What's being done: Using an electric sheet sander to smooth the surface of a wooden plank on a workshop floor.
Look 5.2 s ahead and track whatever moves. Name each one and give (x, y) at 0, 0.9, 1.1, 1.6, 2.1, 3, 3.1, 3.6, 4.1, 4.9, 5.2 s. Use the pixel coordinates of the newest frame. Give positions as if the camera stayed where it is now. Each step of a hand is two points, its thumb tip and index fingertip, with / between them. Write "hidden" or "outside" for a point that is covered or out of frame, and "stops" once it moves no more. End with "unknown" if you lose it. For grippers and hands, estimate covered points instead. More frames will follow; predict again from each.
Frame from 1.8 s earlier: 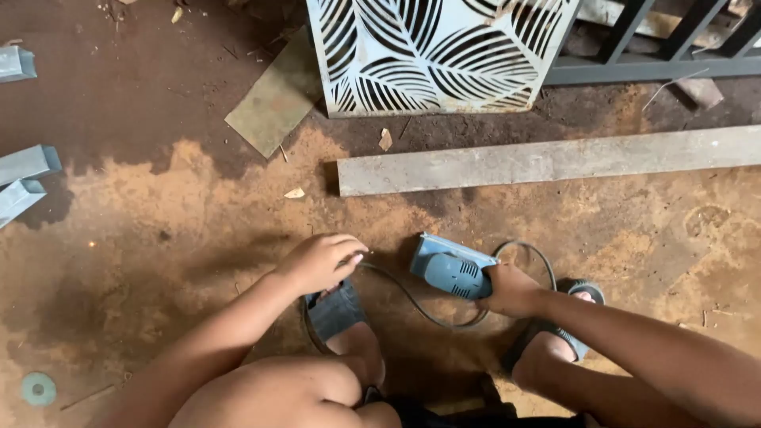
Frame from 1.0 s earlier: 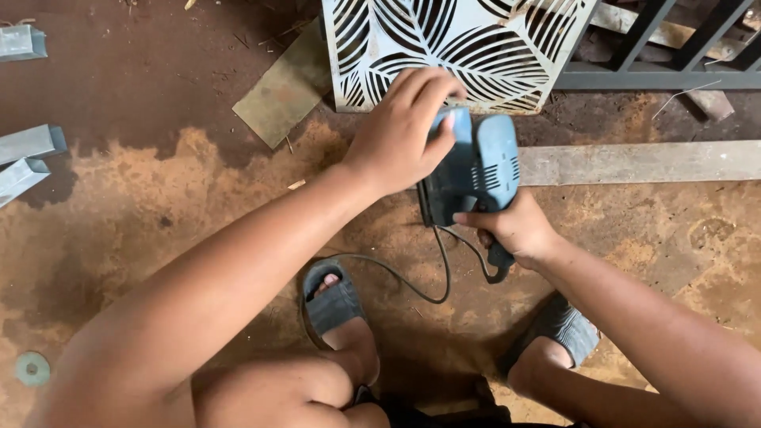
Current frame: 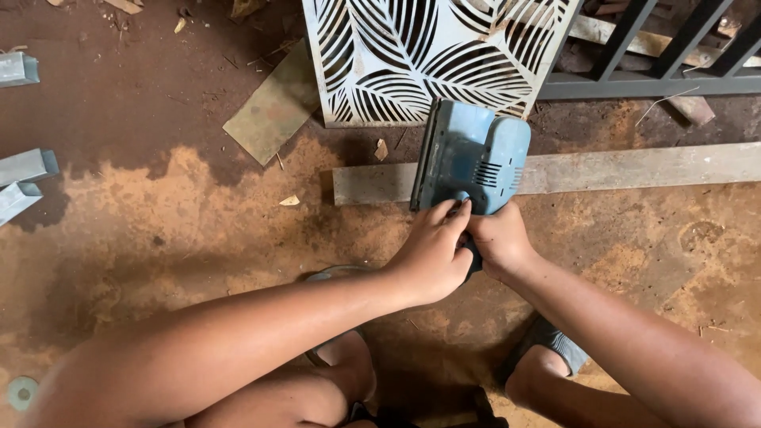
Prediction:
blue electric sheet sander: (472, 163) (485, 145) (497, 130) (515, 119) (512, 115) (396, 180) (396, 181) (378, 176) (374, 167) (374, 167) (400, 165)
gray power cord: (400, 301) (400, 301) (400, 301) (429, 212) (446, 235) (383, 282) (381, 281) (366, 245) stops
left hand: (462, 250)/(467, 203) (484, 254)/(477, 192) (480, 231)/(491, 181) (428, 220)/(422, 190) (442, 261)/(442, 276) (369, 317)/(370, 309) (367, 313)/(368, 306) (342, 261)/(344, 219) (335, 263)/(336, 212) (342, 264)/(336, 229) (340, 263)/(336, 229)
right hand: (459, 205)/(464, 214) (466, 185)/(469, 205) (475, 177)/(477, 188) (479, 171)/(485, 176) (485, 171)/(490, 170) (426, 212)/(437, 198) (422, 215)/(434, 197) (396, 210)/(412, 175) (376, 204)/(403, 161) (375, 201)/(403, 163) (400, 196)/(430, 162)

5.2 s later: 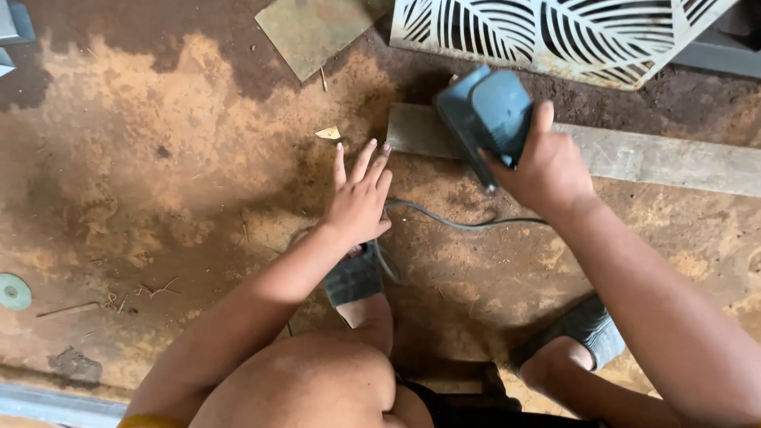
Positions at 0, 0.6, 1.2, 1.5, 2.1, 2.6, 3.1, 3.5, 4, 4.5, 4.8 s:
blue electric sheet sander: (489, 119) (495, 140) (488, 134) (475, 133) (481, 130) (465, 122) (510, 133) (446, 130) (498, 136) (421, 127) (438, 122)
gray power cord: (416, 208) (416, 208) (433, 229) (428, 218) (433, 210) stops
left hand: (381, 220)/(383, 181) (399, 220)/(385, 179) (431, 255)/(421, 251) (433, 236)/(428, 244) (427, 225)/(431, 229) (425, 228)/(432, 233) (425, 228)/(433, 231) (424, 231)/(434, 227) (417, 230)/(424, 221) stops
right hand: (478, 159)/(529, 123) (514, 178)/(534, 123) (516, 173)/(528, 118) (503, 174)/(509, 115) (506, 172)/(514, 113) (489, 159)/(499, 105) (532, 175)/(552, 112) (467, 180)/(486, 122) (516, 181)/(545, 125) (440, 174)/(454, 115) (465, 170)/(480, 112)

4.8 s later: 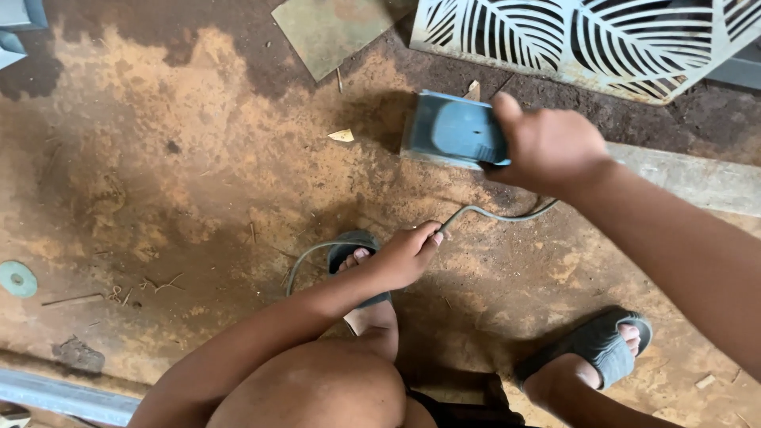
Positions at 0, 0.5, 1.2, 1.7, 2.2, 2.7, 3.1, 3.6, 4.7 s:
blue electric sheet sander: (461, 132) (470, 129) (462, 148) (459, 124) (487, 123) (484, 128) (483, 123) (506, 131) (476, 116)
gray power cord: (448, 222) (448, 222) (453, 220) (446, 221) (437, 224) (435, 225) (440, 211) (442, 204) (442, 204)
left hand: (437, 240)/(446, 234) (437, 243)/(443, 235) (437, 237)/(445, 233) (436, 239)/(436, 227) (426, 242)/(426, 228) (425, 248)/(424, 233) (420, 228)/(424, 217) (400, 214)/(401, 206) (399, 212)/(401, 208)
right hand: (487, 182)/(506, 123) (492, 185)/(515, 126) (476, 195)/(497, 141) (475, 173)/(496, 116) (499, 173)/(535, 117) (493, 180)/(528, 125) (488, 175)/(529, 127) (513, 181)/(560, 133) (485, 172)/(525, 119)

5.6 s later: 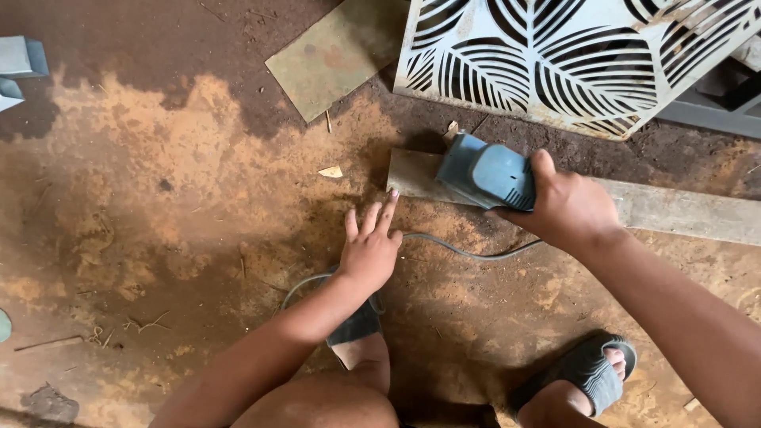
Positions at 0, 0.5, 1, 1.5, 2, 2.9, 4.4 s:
blue electric sheet sander: (490, 175) (486, 165) (437, 155) (493, 161) (426, 148) (445, 158) (462, 165)
gray power cord: (428, 237) (428, 237) (428, 237) (430, 242) (431, 256) (437, 263) (438, 266)
left hand: (388, 246)/(393, 242) (397, 242)/(398, 237) (400, 242)/(397, 233) (412, 255)/(409, 249) (409, 265)/(411, 260) (415, 272)/(418, 265) (418, 277)/(417, 269)
right hand: (498, 221)/(535, 174) (494, 204)/(526, 153) (449, 187)/(467, 141) (503, 196)/(534, 148) (435, 185)/(458, 138) (459, 197)/(483, 148) (469, 205)/(500, 158)

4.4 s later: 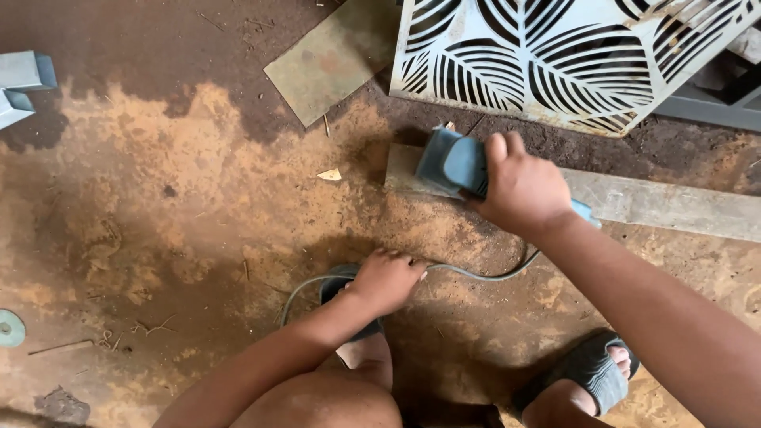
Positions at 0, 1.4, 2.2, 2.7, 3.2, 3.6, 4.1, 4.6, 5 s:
blue electric sheet sander: (458, 165) (484, 168) (437, 158) (434, 155) (465, 182) (542, 169) (526, 181) (606, 192) (583, 191)
gray power cord: (436, 266) (431, 265) (431, 265) (430, 267) (434, 269) (432, 249) (467, 249) stops
left hand: (418, 277)/(417, 269) (415, 280)/(411, 274) (414, 279)/(409, 272) (414, 279)/(410, 275) (415, 280)/(413, 272) (406, 257)/(409, 253) (409, 229)/(405, 222) (436, 241)/(455, 210) (440, 221)/(430, 173)
right hand: (466, 205)/(496, 158) (498, 201)/(526, 156) (455, 193)/(472, 145) (453, 191)/(474, 141) (472, 225)/(506, 180) (532, 193)/(595, 165) (514, 216)/(576, 181) (591, 205)/(665, 193) (569, 207)/(636, 191)

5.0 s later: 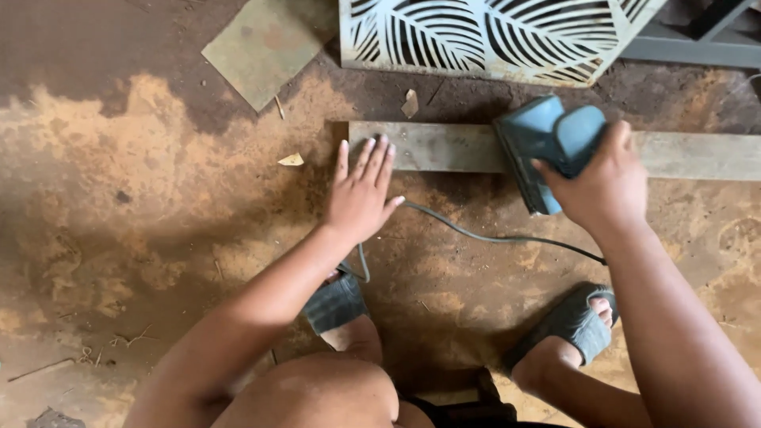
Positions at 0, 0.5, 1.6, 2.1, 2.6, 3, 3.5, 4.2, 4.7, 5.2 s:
blue electric sheet sander: (551, 147) (544, 134) (500, 145) (537, 139) (515, 148) (508, 137) (498, 163) (508, 123) (472, 152) (460, 137)
left hand: (410, 196)/(394, 146) (398, 202)/(387, 150) (391, 207)/(388, 152) (386, 214)/(370, 163) (387, 216)/(373, 166) (387, 216)/(373, 167) (386, 216)/(373, 166) (392, 212)/(375, 165) (386, 217)/(373, 166) (388, 222)/(374, 167)
right hand: (538, 166)/(603, 142) (529, 155)/(598, 124) (489, 174)/(552, 134) (524, 156)/(592, 127) (509, 180)/(567, 142) (498, 168)/(559, 130) (492, 199)/(546, 162) (499, 143)/(567, 104) (468, 187)/(527, 138) (454, 171)/(510, 122)

